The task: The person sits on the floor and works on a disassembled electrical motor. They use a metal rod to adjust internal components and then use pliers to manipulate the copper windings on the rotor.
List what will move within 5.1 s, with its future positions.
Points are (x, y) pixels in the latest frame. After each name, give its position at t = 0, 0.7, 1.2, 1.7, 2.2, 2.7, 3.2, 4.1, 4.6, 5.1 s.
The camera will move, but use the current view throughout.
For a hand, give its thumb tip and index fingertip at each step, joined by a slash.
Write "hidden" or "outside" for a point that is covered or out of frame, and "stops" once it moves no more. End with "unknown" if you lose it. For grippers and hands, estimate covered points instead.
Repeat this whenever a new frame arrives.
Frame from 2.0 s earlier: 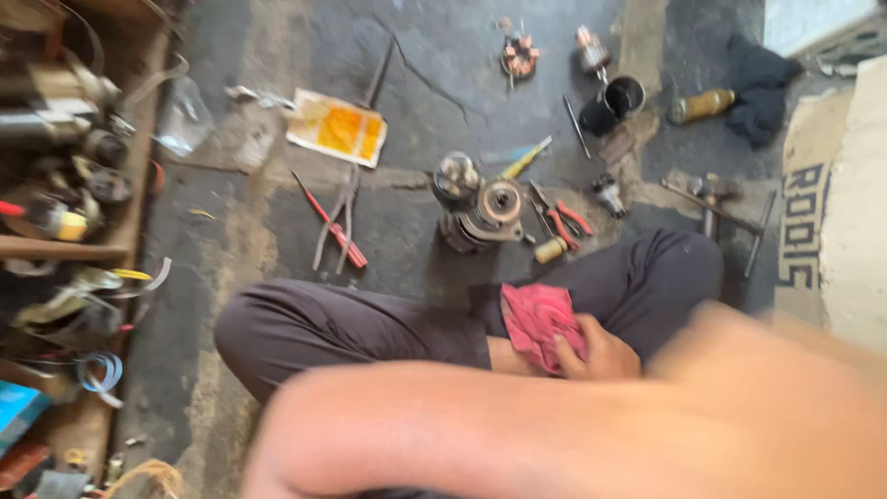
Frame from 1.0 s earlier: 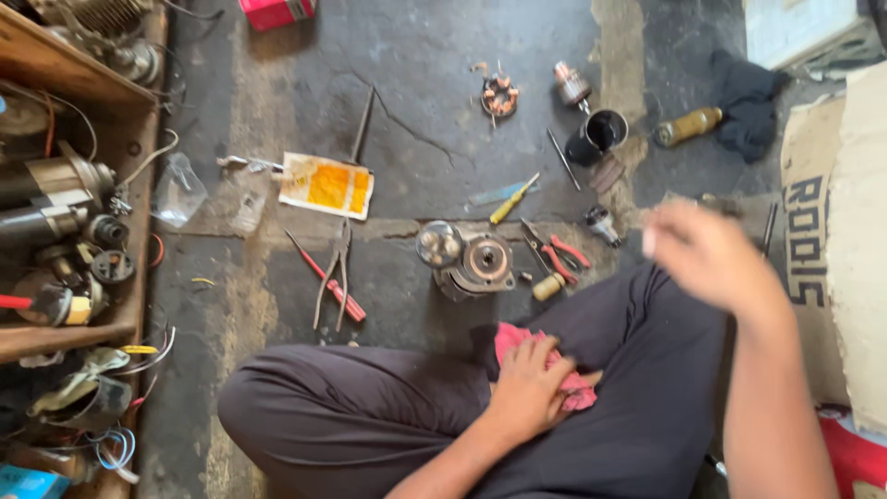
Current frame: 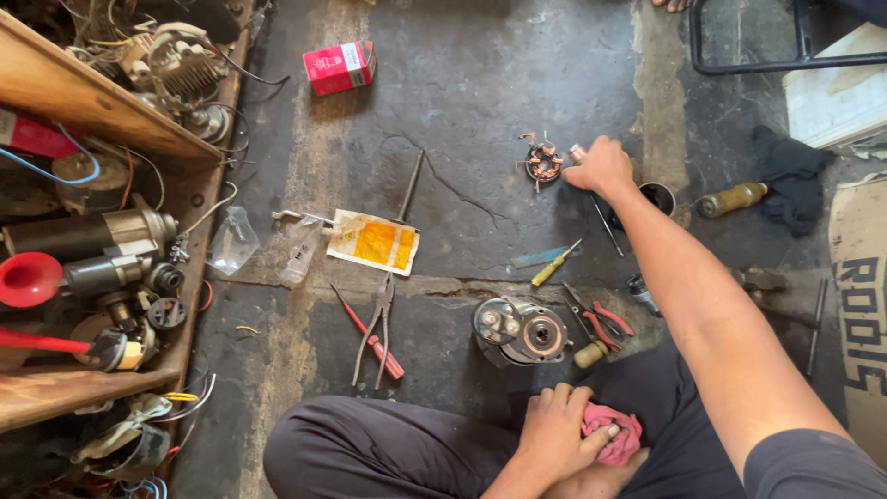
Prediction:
pink-red cloth rag: (610, 432) (598, 423) (560, 387) stops
motor rotor (armature) with copper windings: (581, 158) (547, 159) (663, 316) (747, 432) (698, 486) (665, 469) (659, 482) (660, 463) (650, 454) (637, 459)
round brush holder ring with copper parts: (542, 162) (542, 160) (600, 291) (622, 404) (602, 398) (605, 410) (606, 422) (606, 417) (603, 413) (601, 419)
left hand: (611, 436)/(589, 399) (593, 424)/(576, 379) (539, 349)/(605, 345) (545, 357)/(663, 379) (536, 362)/(629, 381) (544, 373)/(635, 387) (562, 381)/(640, 405) (590, 375)/(639, 398) (592, 372)/(630, 394) (596, 376)/(647, 399)
right hand: (567, 172)/(601, 150) (536, 174)/(561, 155) (620, 338)/(654, 295) (698, 428)/(751, 406) outside/(709, 443) (635, 488)/(676, 439) (635, 497)/(666, 455) (647, 489)/(659, 433) (639, 479)/(653, 424) (637, 492)/(637, 443)

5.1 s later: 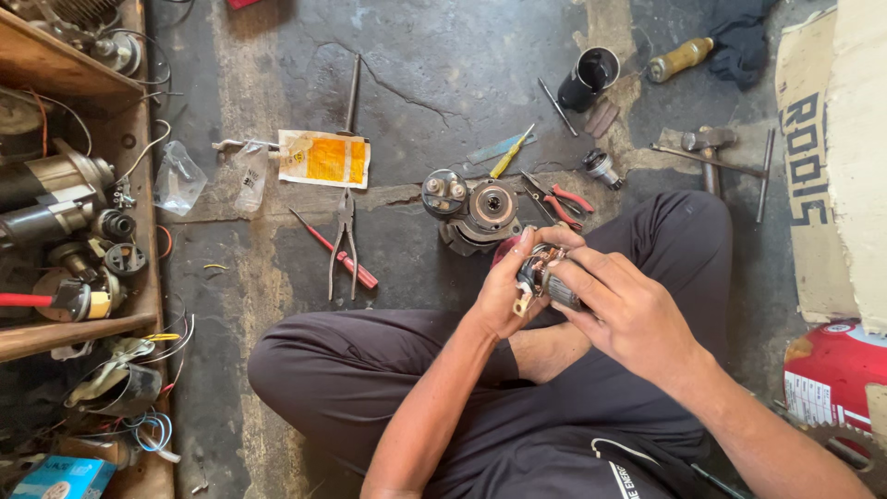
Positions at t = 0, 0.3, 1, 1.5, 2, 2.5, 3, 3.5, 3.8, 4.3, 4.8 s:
motor rotor (armature) with copper windings: (563, 286) (571, 277) (570, 281) (565, 281) (567, 265) (553, 260) (540, 247) (542, 251) (530, 248) stops
round brush holder ring with copper parts: (538, 272) (543, 272) (545, 274) (542, 274) (538, 272) (525, 273) (522, 269) (519, 268) (509, 266) stops
left hand: (525, 226)/(571, 237) (531, 229)/(572, 235) (526, 231)/(576, 243) (525, 229)/(579, 237) (514, 226)/(556, 240) (513, 235)/(545, 236) (502, 230)/(538, 232) (475, 230)/(533, 232) (478, 231)/(526, 222) (490, 235)/(516, 230) (491, 237)/(506, 230)
right hand: (564, 312)/(556, 264) (565, 304)/(564, 251) (583, 317)/(576, 261) (580, 310)/(582, 250) (601, 279)/(615, 249) (579, 286)/(562, 311) (570, 302)/(583, 293) (562, 284)/(553, 292) (549, 285)/(548, 288) (548, 293)/(557, 295) (556, 284)/(541, 299)

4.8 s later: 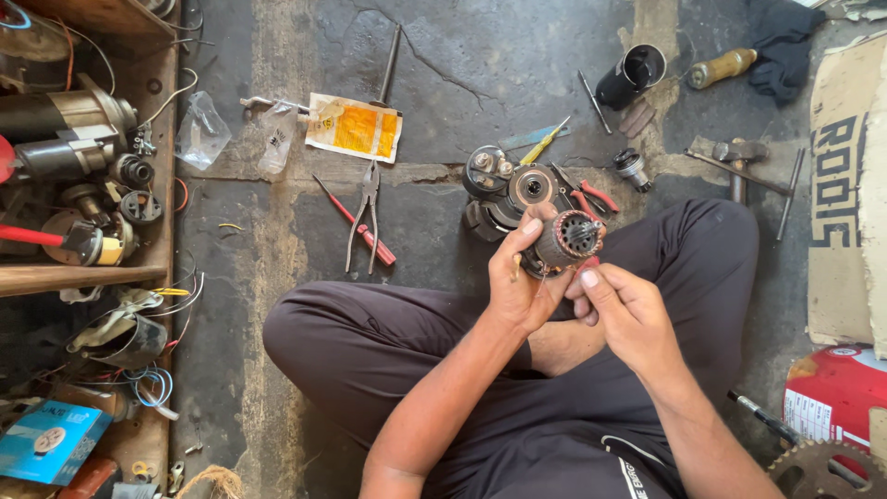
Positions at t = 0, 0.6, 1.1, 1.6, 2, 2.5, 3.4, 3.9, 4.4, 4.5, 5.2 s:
motor rotor (armature) with copper windings: (567, 238) (566, 239) (564, 242) (566, 242) (571, 247) (538, 234) (576, 226) (567, 219) (566, 218) (567, 219) (560, 215)
round brush holder ring with copper parts: (542, 258) (541, 257) (539, 258) (540, 260) (547, 262) (518, 252) (541, 247) (533, 243) (532, 243) stops
short bent piece of wire: hidden (581, 283) (591, 280) (628, 267) (658, 256) (697, 242) hidden hidden hidden hidden hidden
left hand: (532, 223)/(547, 217) (530, 225)/(545, 215) (529, 227)/(546, 217) (531, 223)/(549, 217) (540, 227)/(563, 224) (505, 217)/(534, 207) (559, 244)/(533, 222) (548, 236)/(522, 220) (547, 236)/(522, 223) (548, 238)/(522, 221) (542, 235)/(516, 219)
right hand: (589, 276)/(570, 290) (600, 270)/(570, 288) (584, 282)/(611, 294) (582, 281)/(575, 277) (597, 270)/(599, 268) (726, 245)/(721, 248) (587, 263)/(564, 279) (600, 268)/(583, 265) (586, 279)/(601, 263) (602, 275)/(590, 265) (592, 286)/(596, 267)

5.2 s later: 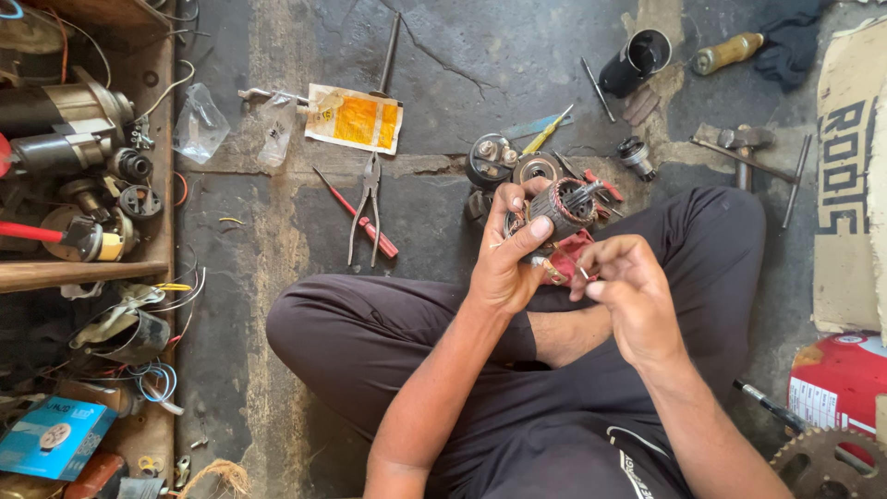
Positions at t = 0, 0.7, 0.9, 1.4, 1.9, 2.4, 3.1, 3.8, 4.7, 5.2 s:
motor rotor (armature) with copper windings: (563, 207) (566, 209) (575, 219) (591, 236) (605, 244) (560, 222) (565, 228) (575, 241) (576, 245) (584, 245)
round brush holder ring with copper parts: (528, 233) (528, 234) (537, 241) (547, 251) (559, 264) (533, 250) (538, 255) (551, 270) (554, 279) (558, 285)
short thin piece of wire: (583, 273) (586, 279) (586, 281) (583, 282) (581, 283) (577, 284) (563, 280) (592, 284) (593, 296) (630, 325)
left hand: (544, 227)/(518, 211) (545, 231)/(519, 212) (556, 237)/(528, 216) (569, 250)/(539, 228) (577, 252)/(553, 234) (532, 220)/(524, 208) (530, 213)/(540, 207) (543, 236)/(563, 215) (542, 246)/(573, 217) (570, 245)/(589, 211)
right hand: (594, 279)/(598, 260) (590, 284)/(598, 267) (594, 258)/(572, 260) (594, 276)/(585, 262) (602, 269)/(576, 258) (593, 280)/(602, 260) (575, 282)/(570, 292) (613, 285)/(590, 291) (630, 318)/(630, 339) (611, 306)/(604, 321)

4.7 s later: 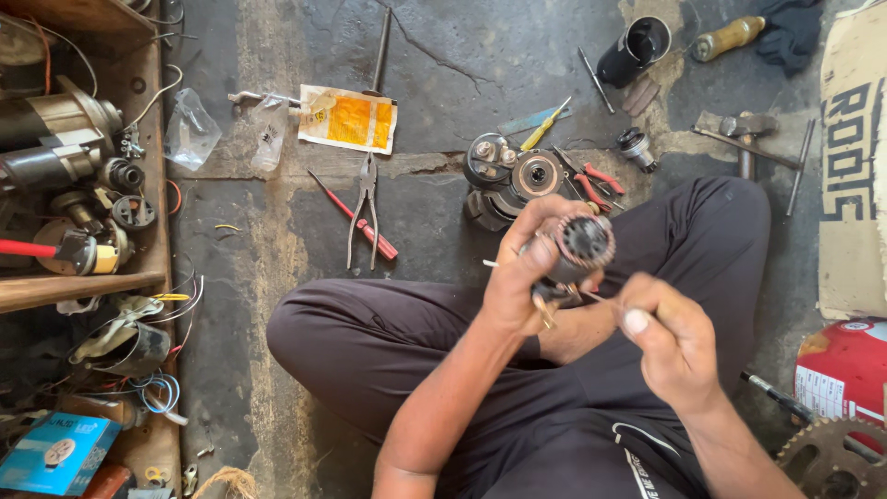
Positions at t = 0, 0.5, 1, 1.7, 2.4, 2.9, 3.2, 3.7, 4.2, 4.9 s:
motor rotor (armature) with copper windings: (579, 247) (587, 244) (513, 215) (520, 224) (519, 223) (544, 231) (529, 224) (505, 211) (540, 208) (547, 209)
round brush holder ring with copper parts: (557, 283) (561, 286) (503, 257) (521, 265) (518, 262) (521, 264) (519, 259) (508, 252) (505, 233) (510, 233)
red-handled needle-nose pliers: (590, 176) (590, 176) (590, 176) (590, 176) (590, 176) (585, 176) (611, 160) (676, 247) (612, 272) (590, 265)
short thin piece of wire: (597, 297) (636, 325) (673, 353) hidden hidden hidden hidden hidden hidden hidden
left hand: (544, 250)/(575, 216) (572, 245)/(592, 209) (493, 215)/(512, 179) (486, 241)/(516, 191) (492, 232)/(517, 186) (509, 222)/(525, 196) (488, 222)/(517, 195) (466, 220)/(507, 178) (536, 223)/(516, 188) (543, 217)/(521, 185)
right hand: (636, 319)/(636, 340) (617, 307)/(610, 323) (769, 361)/(748, 376) (604, 310)/(618, 268) (760, 188)/(754, 197) (583, 196)/(598, 175) (619, 162)/(612, 168) (668, 312)/(654, 261) (640, 302)/(633, 276) (638, 313)/(607, 275)

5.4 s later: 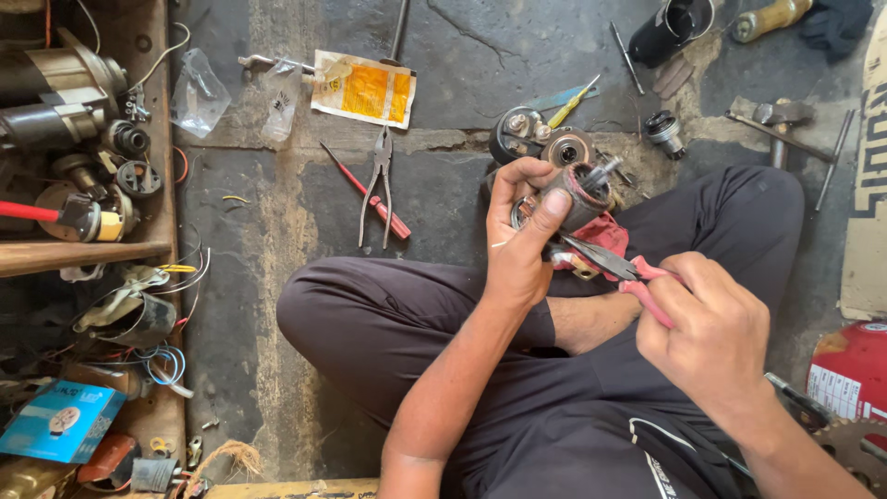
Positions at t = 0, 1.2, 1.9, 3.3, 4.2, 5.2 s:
motor rotor (armature) with copper windings: (578, 195) (540, 222) (572, 241) (586, 223) (594, 222) (609, 215)
round brush holder ring with copper parts: (538, 225) (559, 259) (575, 269) (552, 253) (558, 251) (566, 241)
red-handled needle-nose pliers: (631, 274) (657, 309) (673, 309) (659, 303) (650, 291) (649, 287)
left hand: (563, 201)/(547, 171) (485, 226)/(565, 196) (529, 254)/(595, 212) (540, 205)/(555, 202) (557, 209)/(555, 207) (604, 224)/(559, 236)
right hand: (634, 287)/(646, 285) (670, 353)/(668, 315) (678, 341)/(690, 313) (673, 334)/(663, 323) (674, 351)/(651, 312) (667, 343)/(650, 302)

